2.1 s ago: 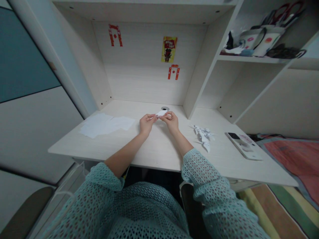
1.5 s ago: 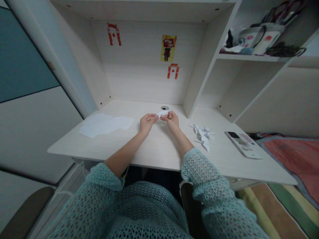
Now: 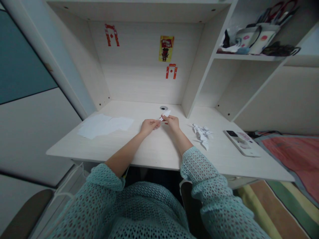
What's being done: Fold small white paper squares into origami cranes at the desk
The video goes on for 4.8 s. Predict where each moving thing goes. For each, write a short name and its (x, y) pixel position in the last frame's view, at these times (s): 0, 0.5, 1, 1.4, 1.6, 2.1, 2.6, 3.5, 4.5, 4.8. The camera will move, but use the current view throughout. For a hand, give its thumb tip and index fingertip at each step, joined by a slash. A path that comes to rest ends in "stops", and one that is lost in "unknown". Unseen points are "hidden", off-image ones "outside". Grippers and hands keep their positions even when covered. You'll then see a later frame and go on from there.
partly folded white paper crane: (164, 116) (163, 117) (157, 117) stops
right hand: (162, 115)/(163, 118) (161, 118)/(162, 117) stops

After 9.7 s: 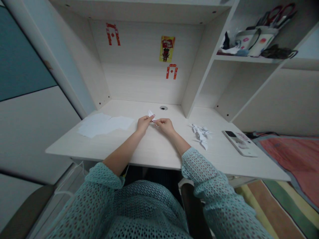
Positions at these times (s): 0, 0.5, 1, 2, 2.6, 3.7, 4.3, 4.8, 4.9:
left hand: (155, 115)/(151, 122) (153, 114)/(152, 119) (155, 116)/(152, 121) (156, 116)/(157, 122) (155, 117)/(156, 122) (155, 117)/(156, 121) stops
right hand: (154, 121)/(154, 124) (156, 120)/(154, 122) (156, 122)/(155, 118) (157, 120)/(157, 121) (155, 121)/(155, 121) (156, 120)/(157, 120) (157, 119)/(158, 118) stops

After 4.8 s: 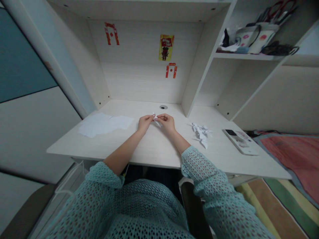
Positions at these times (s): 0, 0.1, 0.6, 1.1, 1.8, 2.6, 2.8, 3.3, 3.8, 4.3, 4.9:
right hand: (156, 119)/(158, 117) (158, 116)/(158, 117) (156, 118)/(156, 121) (154, 120)/(155, 122) (158, 118)/(158, 118) (155, 127)/(150, 117) (155, 124)/(151, 119) (155, 121)/(154, 120) (155, 120)/(154, 120) (158, 117)/(158, 116) (157, 117)/(157, 117)

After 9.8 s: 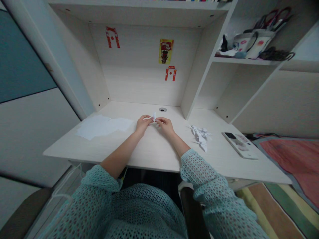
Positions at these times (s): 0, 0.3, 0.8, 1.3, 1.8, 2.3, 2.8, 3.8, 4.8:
left hand: (153, 118)/(150, 117) (155, 119)/(152, 120) (155, 118)/(155, 119) (157, 121)/(157, 120) (158, 123)/(156, 124) stops

